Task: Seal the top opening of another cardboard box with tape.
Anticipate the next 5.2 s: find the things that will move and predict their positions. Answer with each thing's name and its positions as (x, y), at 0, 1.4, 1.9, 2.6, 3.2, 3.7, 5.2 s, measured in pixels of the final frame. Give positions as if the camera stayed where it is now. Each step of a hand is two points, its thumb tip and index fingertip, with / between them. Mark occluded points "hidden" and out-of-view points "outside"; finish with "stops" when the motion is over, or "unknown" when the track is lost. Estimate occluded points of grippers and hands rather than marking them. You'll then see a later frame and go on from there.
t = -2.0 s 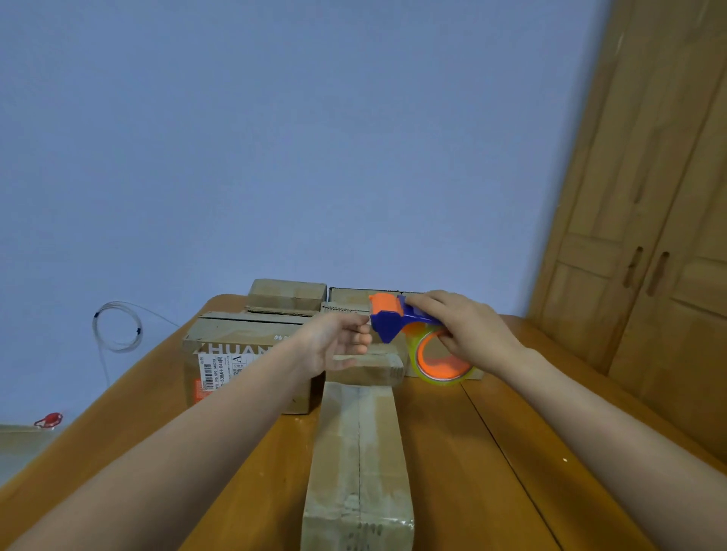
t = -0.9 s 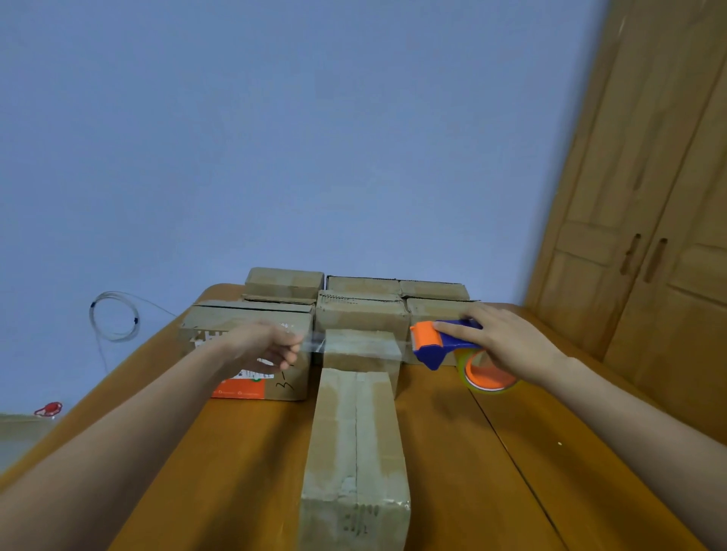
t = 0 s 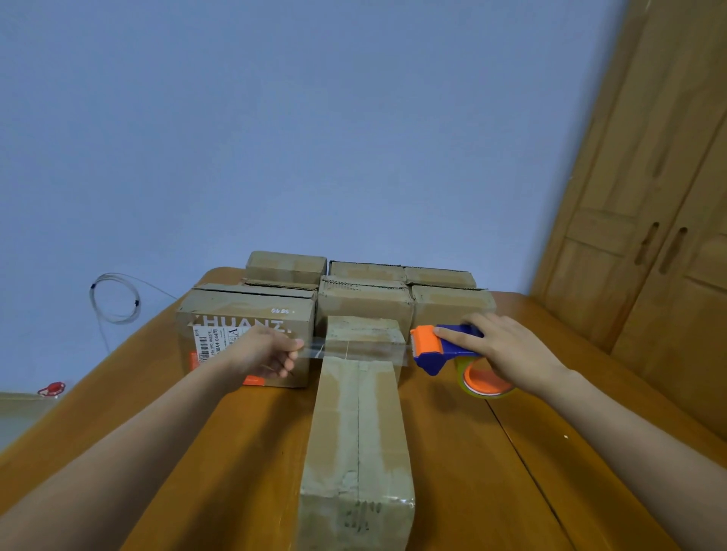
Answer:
blue and orange tape dispenser with tape roll: (461, 358) (429, 406) (429, 407) (400, 423) (401, 426) (400, 436) (407, 425)
plain brown cardboard box: (358, 452) (358, 452) (358, 452) (300, 448) (289, 445) (286, 450) (284, 441)
left hand: (302, 343)/(294, 358) (319, 369)/(313, 396) (318, 343)/(310, 356) (366, 365)/(332, 317) (375, 371)/(333, 327) (372, 373)/(335, 338) (372, 385)/(331, 324)
right hand: (482, 363)/(439, 321) (449, 402)/(425, 356) (447, 408)/(424, 358) (408, 458)/(402, 385) (416, 480)/(403, 394) (430, 500)/(406, 405) (402, 390)/(380, 387)

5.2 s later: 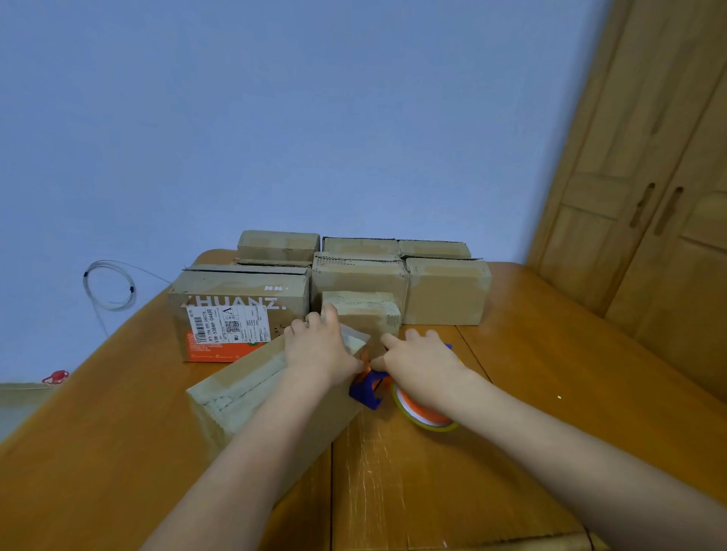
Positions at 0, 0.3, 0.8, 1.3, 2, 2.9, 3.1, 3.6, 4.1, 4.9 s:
blue and orange tape dispenser with tape roll: (403, 392) (401, 385) (407, 368) (403, 378) (424, 400) stops
plain brown cardboard box: (282, 411) (281, 410) (283, 405) (282, 406) (281, 407) (240, 396) (241, 395) (239, 395) (237, 394) (233, 393)
left hand: (368, 355)/(325, 298) (365, 357)/(325, 298) (357, 355)/(324, 301) (364, 359)/(325, 305) (364, 357)/(326, 302) (333, 403)/(329, 308) (327, 398)/(330, 308) (331, 400)/(329, 310) (326, 394)/(325, 318) (324, 372)/(323, 324)
right hand: (398, 358)/(376, 357) (384, 357)/(378, 353) (383, 354)/(376, 344) (386, 353)/(379, 350) (424, 366)/(404, 371) (444, 388)/(402, 352) (434, 392)/(404, 372) (432, 396)/(407, 358) (355, 371)/(331, 327) (344, 385)/(322, 355)

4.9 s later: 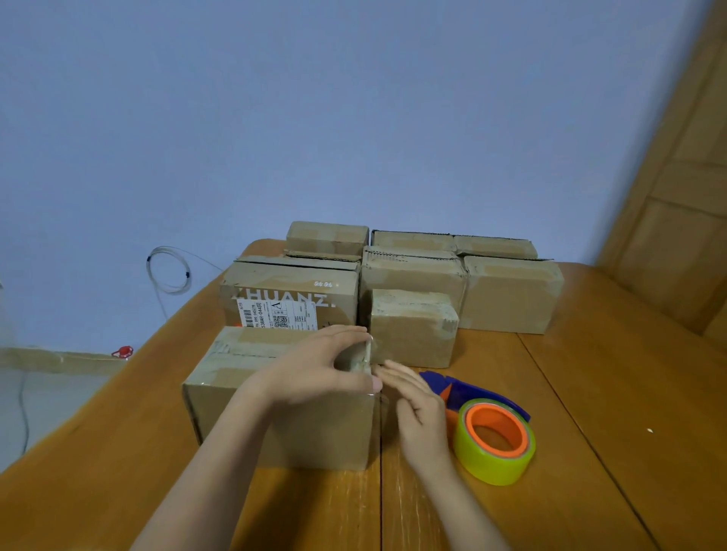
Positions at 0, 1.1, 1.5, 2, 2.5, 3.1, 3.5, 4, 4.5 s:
left hand: (382, 386)/(377, 327) (357, 353)/(369, 327) (358, 351)/(370, 325) (357, 353)/(370, 326) (358, 353)/(371, 327) (370, 362)/(373, 325) stops
right hand: (397, 396)/(374, 361) (375, 363)/(363, 350) (383, 374)/(368, 348) (381, 374)/(366, 348) (395, 379)/(377, 354) (374, 391)/(369, 399) (378, 381)/(365, 385) (378, 365)/(378, 332) (395, 364)/(405, 322)

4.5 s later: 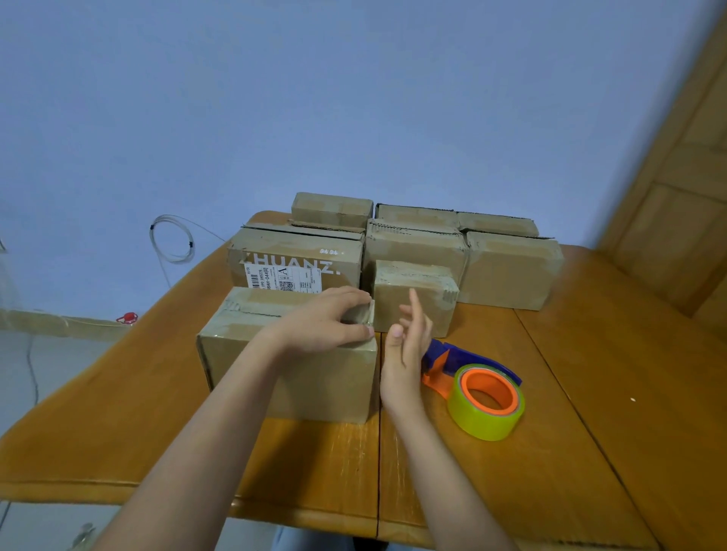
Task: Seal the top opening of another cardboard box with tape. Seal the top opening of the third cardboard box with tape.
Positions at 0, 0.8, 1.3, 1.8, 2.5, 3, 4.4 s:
plain brown cardboard box: (290, 356) (288, 360) (311, 354) (320, 346) (520, 263) (546, 311) (519, 302)
left hand: (375, 327)/(374, 291) (323, 270)/(333, 260) (310, 367)/(291, 290) (298, 330)/(298, 283) (500, 249)/(483, 214) (530, 301)/(516, 273) (424, 245)/(417, 214)
right hand: (398, 323)/(408, 286) (347, 326)/(342, 294) (345, 349)/(356, 303) (353, 345)/(358, 289) (556, 254)/(556, 207) (578, 311)/(576, 279) (474, 252)/(465, 231)

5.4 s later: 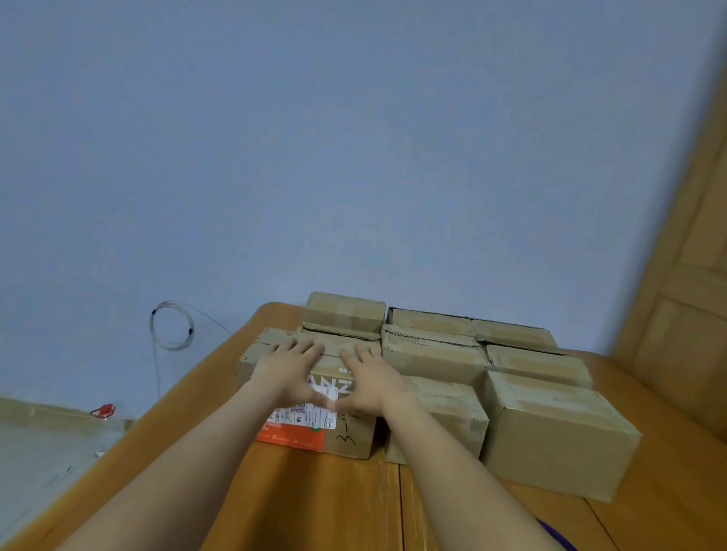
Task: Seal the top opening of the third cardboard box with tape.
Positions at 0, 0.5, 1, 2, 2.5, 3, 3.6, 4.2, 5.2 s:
blue and orange tape dispenser with tape roll: (556, 535) (556, 535) (556, 535) outside (585, 462) (580, 432) (576, 430) (573, 440) (559, 421)
ZHUANZ cardboard box with orange patch and label: (310, 393) (302, 415) (313, 487) (373, 546) (422, 548) outside stops
left hand: (342, 409)/(324, 341) (338, 426)/(309, 382) (359, 504)/(320, 437) outside/(385, 430) outside/(424, 455) (483, 363)/(524, 448) (467, 357)/(539, 437) (445, 354)/(536, 450) (451, 432)/(488, 433)
right hand: (329, 405)/(341, 343) (331, 423)/(336, 359) (354, 499)/(354, 408) (516, 541)/(495, 475) (613, 459)/(584, 416) (625, 422)/(567, 368) (595, 396)/(562, 366) (605, 414)/(580, 378) (603, 407)/(569, 369)

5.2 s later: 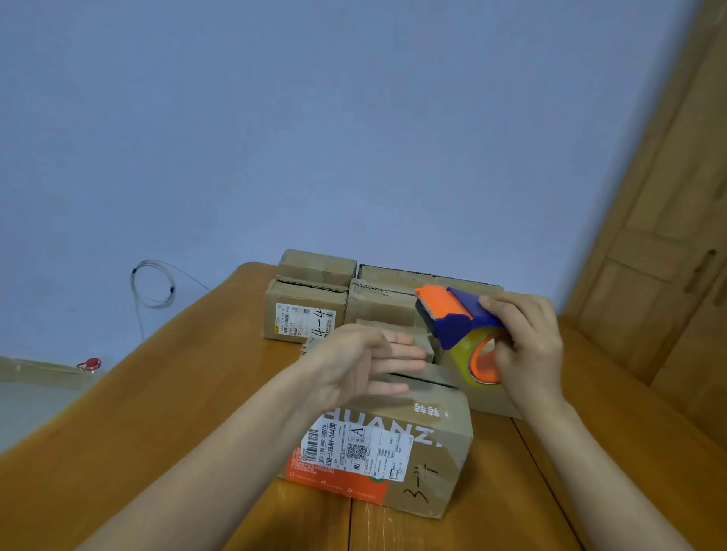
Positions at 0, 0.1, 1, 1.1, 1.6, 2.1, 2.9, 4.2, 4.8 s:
blue and orange tape dispenser with tape roll: (468, 333) (465, 334) (466, 347) (465, 349) (474, 348) (509, 366) (539, 389) (509, 428) (498, 440)
left hand: (385, 345)/(416, 346) (394, 317)/(420, 348) (406, 338)/(417, 358) (405, 337)/(414, 356) (370, 320)/(374, 340) (322, 321)/(319, 339) (281, 326)/(270, 348) (279, 362)/(270, 388) (278, 378)/(283, 393)
right hand: (505, 324)/(485, 298) (502, 322)/(483, 299) (503, 338)/(486, 311) (499, 339)/(486, 313) (501, 331)/(491, 314) (534, 367)/(525, 333) (558, 410)/(532, 345) (540, 446)/(509, 385) (521, 460)/(506, 399)

